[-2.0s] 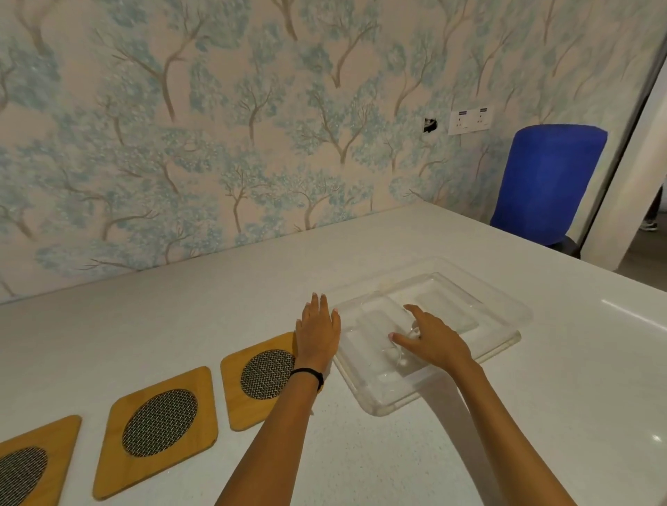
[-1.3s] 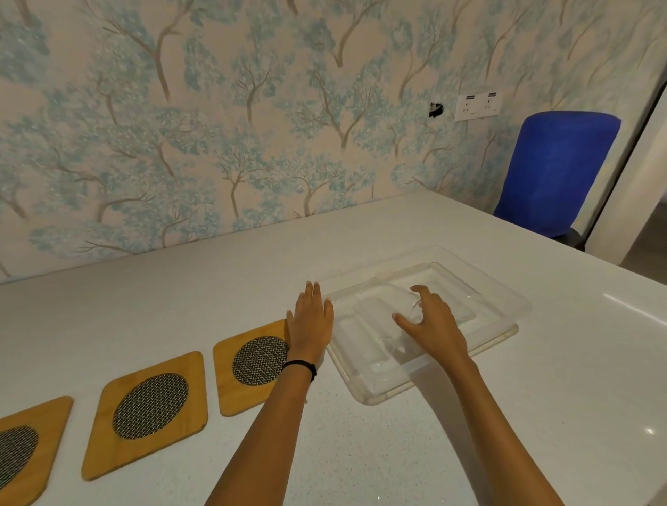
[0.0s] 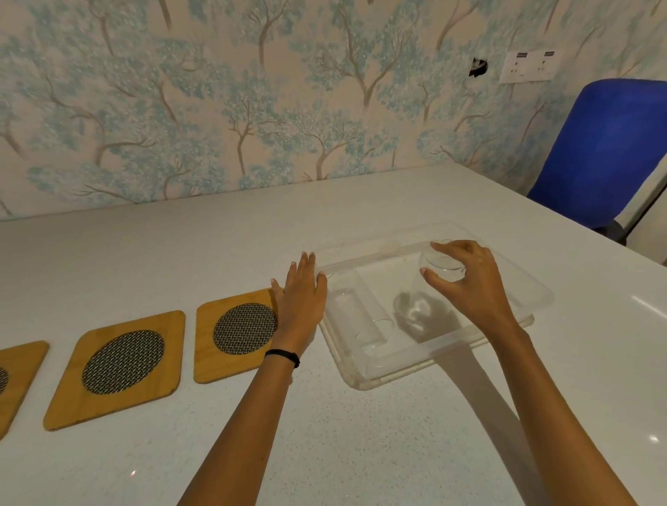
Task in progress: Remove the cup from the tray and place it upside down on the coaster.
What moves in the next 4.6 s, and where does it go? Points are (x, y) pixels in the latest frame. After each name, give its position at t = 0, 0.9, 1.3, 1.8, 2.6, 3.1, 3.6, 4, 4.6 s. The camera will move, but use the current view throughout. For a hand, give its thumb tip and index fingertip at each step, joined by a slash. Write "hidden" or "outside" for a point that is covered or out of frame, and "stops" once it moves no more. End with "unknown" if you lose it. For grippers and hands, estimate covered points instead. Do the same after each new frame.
clear glass cup: (355, 316) (355, 316) (355, 316) (359, 307) (370, 299) (383, 307) stops
right hand: (422, 270)/(431, 243) (353, 278)/(350, 259) (333, 274)/(341, 264) (327, 283)/(345, 273) (349, 283)/(363, 246) (371, 308)/(375, 262) (449, 240)/(440, 219) (487, 257)/(486, 243) (452, 295)/(481, 263)

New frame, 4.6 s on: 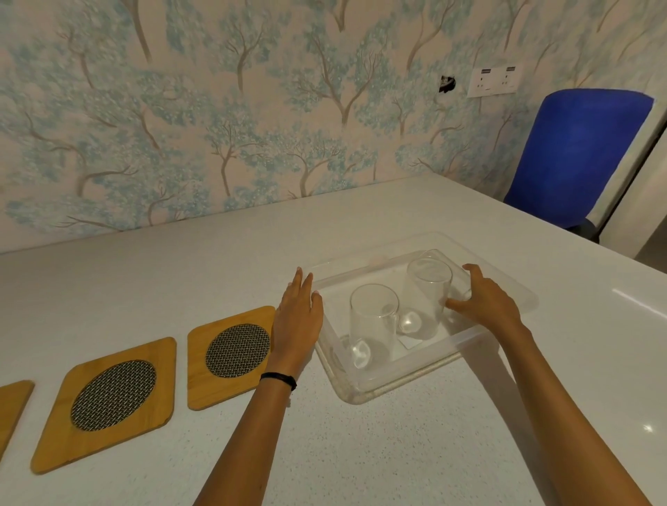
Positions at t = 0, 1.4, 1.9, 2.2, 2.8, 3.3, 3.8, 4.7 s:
clear glass cup: (373, 319) (373, 319) (373, 319) (373, 319) (373, 319) (373, 319) (375, 320) (316, 276)
clear glass cup: (459, 295) (484, 275) stops
left hand: (314, 291)/(310, 271) (313, 292)/(310, 272) (313, 292)/(311, 271) (313, 292)/(311, 272) (318, 304)/(313, 281) (322, 308)/(315, 283) (318, 312)/(309, 285) (224, 359)/(216, 333)
right hand: (439, 301)/(464, 269) (470, 264)/(494, 244) (467, 265)/(488, 245) (468, 267)/(488, 245) (414, 260)/(408, 243) (364, 305)/(362, 285) (355, 319)/(364, 284) (290, 269)/(306, 235)

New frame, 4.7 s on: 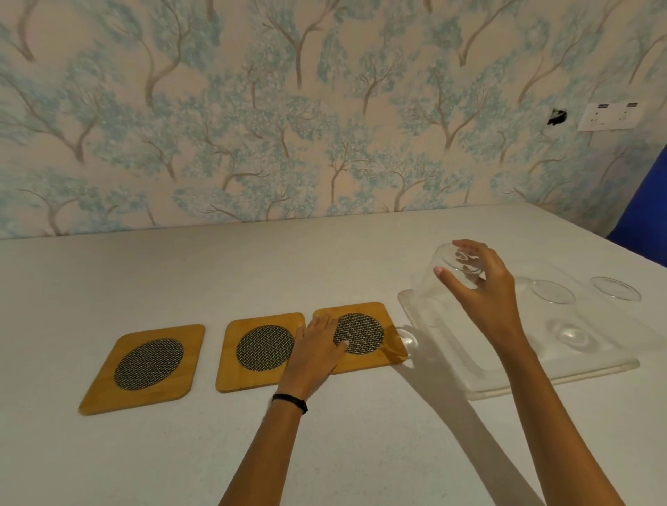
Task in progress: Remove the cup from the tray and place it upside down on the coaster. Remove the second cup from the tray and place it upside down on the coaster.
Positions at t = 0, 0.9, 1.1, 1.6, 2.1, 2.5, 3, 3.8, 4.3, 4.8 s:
clear glass cup: (448, 280) (361, 304) stops
clear glass cup: (537, 310) (537, 310) (537, 310) (537, 310) (537, 310) (537, 310) (536, 311) (544, 298) (470, 304) (351, 311)
left hand: (348, 338)/(337, 316) (355, 348)/(331, 317) (354, 349)/(331, 316) (349, 347)/(329, 342) (413, 329)/(398, 318) (466, 336)/(444, 307) (465, 338)/(444, 309) (456, 350)/(444, 318) (351, 365)/(354, 344) (258, 368)/(260, 341)
right hand: (437, 269)/(452, 243) (345, 290)/(358, 267) (342, 292)/(353, 267) (354, 297)/(361, 265) (464, 275)/(466, 252) (543, 284)/(550, 264) (530, 307)/(542, 281) (546, 294)/(567, 269) (479, 294)/(493, 269) (344, 301)/(352, 271)

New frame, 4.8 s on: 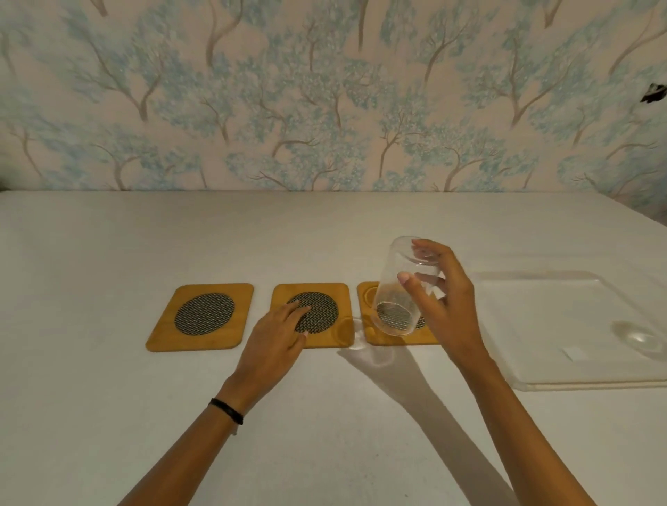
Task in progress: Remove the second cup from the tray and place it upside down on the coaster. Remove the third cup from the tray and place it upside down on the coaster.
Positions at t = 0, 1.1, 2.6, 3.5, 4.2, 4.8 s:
clear glass cup: (405, 285) (308, 282) stops
clear glass cup: (654, 313) (654, 313) (654, 313) (660, 313) (587, 292) (472, 298)
left hand: (304, 330)/(307, 305) (293, 329)/(283, 306) (530, 346)/(523, 306) (546, 348)/(522, 312) (493, 362)/(482, 326) (341, 337)/(340, 316)
right hand: (402, 273)/(413, 243) (293, 276)/(306, 247) (590, 294)/(577, 281) (663, 298)/outside (595, 279)/(642, 253) (466, 291)/(497, 253)

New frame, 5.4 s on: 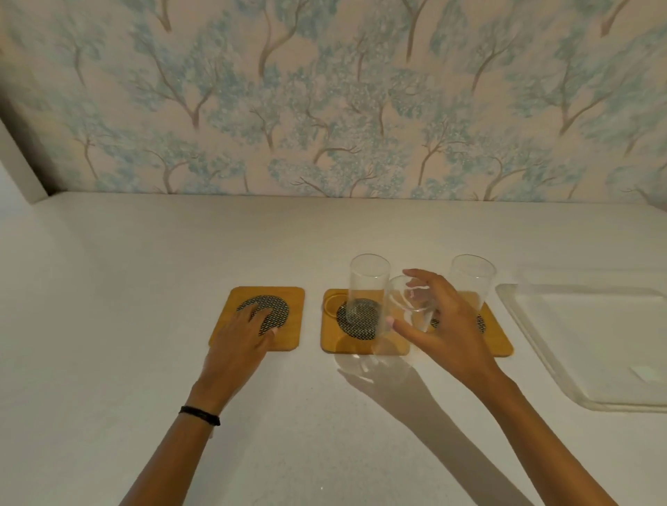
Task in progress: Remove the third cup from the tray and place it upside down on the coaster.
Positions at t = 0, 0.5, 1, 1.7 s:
clear glass cup: (401, 316) (288, 300) (243, 287) (243, 288)
left hand: (273, 327)/(267, 307) (255, 330)/(234, 308) (255, 330)/(230, 304) (250, 327)/(236, 311)
right hand: (384, 319)/(402, 270) (278, 298)/(294, 255) (235, 283)/(253, 247) (234, 290)/(242, 250)

